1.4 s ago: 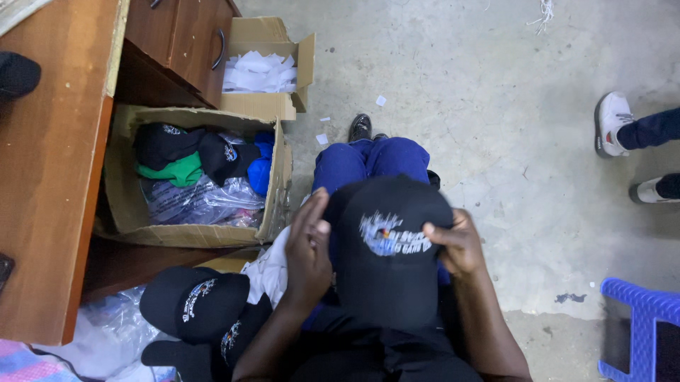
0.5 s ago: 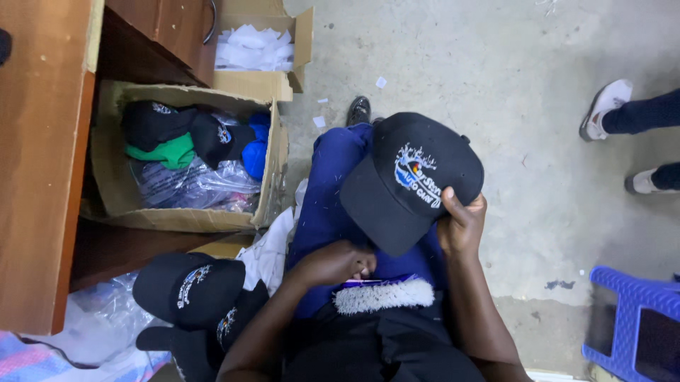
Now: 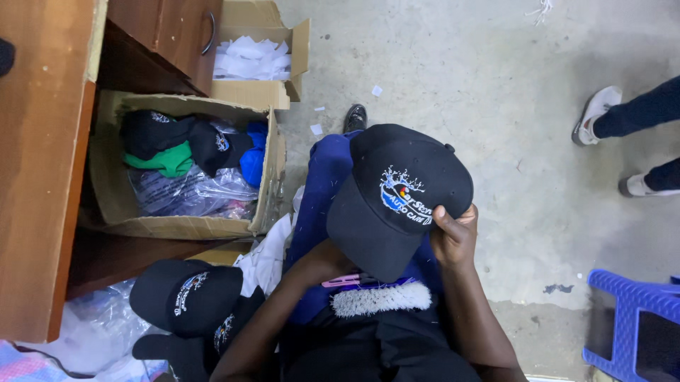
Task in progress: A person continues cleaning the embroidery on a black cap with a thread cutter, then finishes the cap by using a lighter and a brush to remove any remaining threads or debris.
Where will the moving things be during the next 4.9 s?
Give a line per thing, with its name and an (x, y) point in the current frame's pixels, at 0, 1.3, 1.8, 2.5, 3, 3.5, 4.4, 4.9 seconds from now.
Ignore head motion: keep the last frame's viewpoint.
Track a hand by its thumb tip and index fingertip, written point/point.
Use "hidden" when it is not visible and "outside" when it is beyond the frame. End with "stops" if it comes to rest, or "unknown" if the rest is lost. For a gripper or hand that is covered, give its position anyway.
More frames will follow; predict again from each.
black embroidered cap: (401, 198) (394, 217) (396, 217) (397, 219) (400, 220) (404, 219) (410, 219) (413, 221)
purple lighter: hidden (347, 219) (349, 216) (348, 216) (348, 215) (355, 218) (322, 188) hidden
left hand: (369, 268)/(366, 258) (344, 210)/(345, 245) (346, 210)/(344, 245) (343, 210)/(339, 247) (343, 210)/(340, 243) (353, 217)/(344, 249) (316, 202)/(326, 193) (348, 225)/(352, 211)
right hand: (435, 210)/(441, 192) (427, 243)/(429, 236) (427, 247)/(430, 240) (430, 250)/(434, 245) (435, 249)/(437, 241) (437, 246)/(440, 234) (448, 235)/(455, 209) (454, 230)/(458, 201)

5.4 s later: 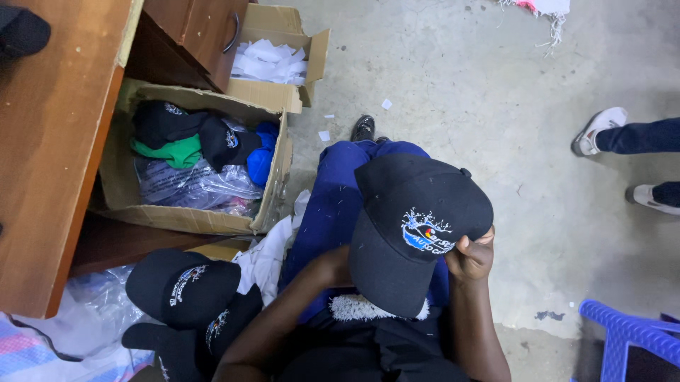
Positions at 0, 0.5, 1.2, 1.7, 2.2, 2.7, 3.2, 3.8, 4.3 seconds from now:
black embroidered cap: (419, 230) (415, 232) (404, 234) (397, 269) (366, 194) (415, 215) (418, 223) (416, 229) (420, 232)
pink thread cutter: hidden hidden (285, 229) (334, 233) (320, 245) (334, 246) (354, 248) (366, 255) (372, 257)
left hand: (328, 243)/(333, 230) (361, 266)/(366, 250) (287, 233)/(290, 234) (365, 257)/(368, 234) (346, 237)/(344, 248) (369, 262)/(348, 286) (344, 266)/(352, 241) (371, 269)/(378, 250) (374, 273)/(385, 253)
right hand: (459, 244)/(465, 215) (454, 244)/(460, 214) (441, 237)/(441, 218) (425, 245)/(419, 228) (389, 275)/(389, 232) (405, 273)/(391, 270) (413, 260)/(421, 229) (408, 272)/(414, 239) (412, 271)/(413, 255)

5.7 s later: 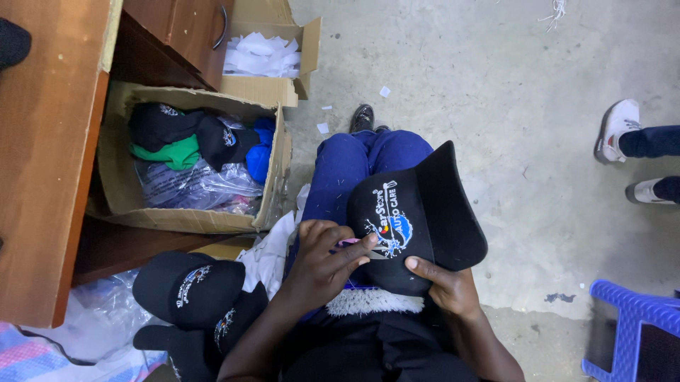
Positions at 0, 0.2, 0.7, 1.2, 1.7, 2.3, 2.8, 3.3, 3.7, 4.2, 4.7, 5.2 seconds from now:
black embroidered cap: (414, 223) (414, 222) (418, 222) (422, 221) (419, 222) (421, 221) (417, 218) (417, 215) (416, 220) (420, 219) (417, 216) (402, 210)
pink thread cutter: (359, 246) (359, 247) (363, 245) (365, 245) (368, 246) (365, 247) (365, 245) (361, 242) (362, 242) (355, 245) (362, 242) (317, 280)
left hand: (366, 260)/(374, 244) (366, 261)/(377, 245) (369, 258)/(380, 244) (372, 251)/(382, 242) (371, 253)/(382, 244) (374, 263)/(386, 247) (373, 256)/(378, 243) (370, 252)/(377, 242) (363, 248)/(370, 240) (352, 253)/(360, 242) (369, 256)/(370, 238) (349, 319)/(384, 318)
right hand: (408, 265)/(412, 231) (408, 266)/(414, 229) (418, 275)/(414, 264) (417, 274)/(416, 259) (411, 269)/(417, 238) (411, 265)/(415, 244) (407, 269)/(414, 240) (408, 265)/(410, 228) (408, 272)/(410, 230) (412, 269)/(415, 229) (410, 263)/(417, 223) (395, 257)/(397, 247)

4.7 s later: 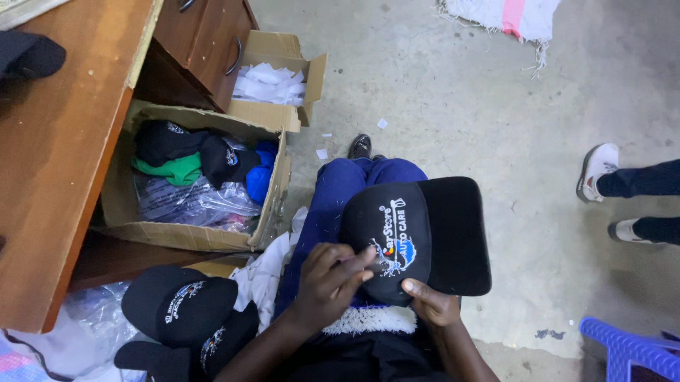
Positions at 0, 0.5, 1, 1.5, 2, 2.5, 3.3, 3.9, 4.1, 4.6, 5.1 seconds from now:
black embroidered cap: (414, 240) (398, 235) (392, 220) (433, 216) (404, 227) (397, 243) (386, 257) (394, 256) (412, 216) (408, 218) (400, 214)
pink thread cutter: (363, 260) (322, 293) (379, 242) (429, 262) (422, 268) (415, 286) (421, 284) (424, 297) (428, 272) (411, 266) (397, 259)
blue brush with white bristles: (372, 319) (372, 319) (372, 319) (381, 318) (324, 281) (324, 213) (389, 206) (308, 191) (355, 239) (387, 296) (403, 268)
left hand: (370, 274)/(372, 256) (351, 332)/(384, 332) (373, 269)/(368, 238) (379, 342)/(366, 320) (335, 308)/(349, 259) (323, 230)/(344, 213) (360, 222)/(392, 215) (303, 216)/(308, 189) (346, 271)/(352, 238) (390, 291)/(388, 280) (395, 277)/(387, 260)
right hand: (407, 284)/(414, 247) (391, 281)/(393, 271) (401, 256)/(401, 240) (426, 254)/(438, 235) (413, 263)/(415, 239) (409, 277)/(411, 253) (403, 278)/(399, 268) (411, 301)/(411, 280) (418, 270)/(423, 263) (404, 275)/(407, 276) (392, 267)/(386, 272)

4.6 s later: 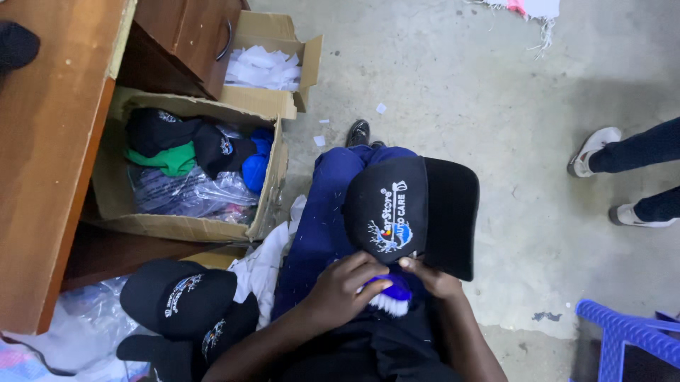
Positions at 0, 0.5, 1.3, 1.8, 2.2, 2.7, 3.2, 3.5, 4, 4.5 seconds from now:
black embroidered cap: (410, 214) (402, 213) (340, 237) (125, 374) (135, 375) stops
black embroidered cap: (221, 151) (221, 151) (221, 151) (221, 151) (221, 151) (221, 151) (227, 197) (294, 224) (400, 247) (409, 234)
pink thread cutter: (411, 258) (397, 251) hidden hidden hidden hidden hidden (258, 253) (336, 258) (345, 243)
blue brush with white bristles: (388, 294) (399, 266) (411, 237) (366, 223) (386, 230) (414, 259) (406, 280) (371, 184) stops
left hand: (390, 289)/(388, 277) (395, 273)/(387, 255) (404, 245)/(405, 211) (221, 306)/(176, 313) (266, 241)/(274, 227) (278, 218)/(277, 214) (263, 208)/(257, 204) (277, 249)/(270, 252) (349, 263)/(340, 277) (347, 258)/(355, 239)
right hand: (404, 267)/(406, 268) (391, 258)/(386, 263) (410, 281)/(412, 253) (384, 248)/(396, 214) (394, 249)/(410, 220) (415, 287)/(418, 265) (395, 297)/(404, 275) (396, 271)/(389, 252) (394, 263)/(405, 239) (431, 252)/(444, 226)

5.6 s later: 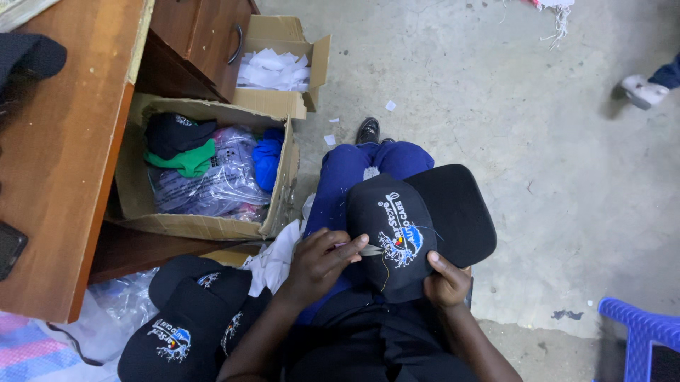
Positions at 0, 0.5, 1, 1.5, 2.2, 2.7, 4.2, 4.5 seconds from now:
black embroidered cap: (418, 228) (419, 227) (424, 226) (429, 222) stops
pink thread cutter: (362, 250) (365, 249) (368, 251) (370, 251) (374, 253) (382, 253) (370, 245) (373, 247)
left hand: (360, 259)/(369, 240) (364, 259)/(377, 241) (364, 262)/(376, 239) (364, 263)/(375, 243) (373, 261)/(379, 247) (377, 264)/(379, 246) (365, 255)/(363, 240) (369, 259)/(367, 244)
right hand: (440, 260)/(461, 225) (441, 260)/(462, 226) (441, 263)/(460, 227) (441, 261)/(464, 225) (444, 261)/(468, 226) (447, 264)/(478, 233) (445, 268)/(476, 241) (443, 270)/(468, 242)

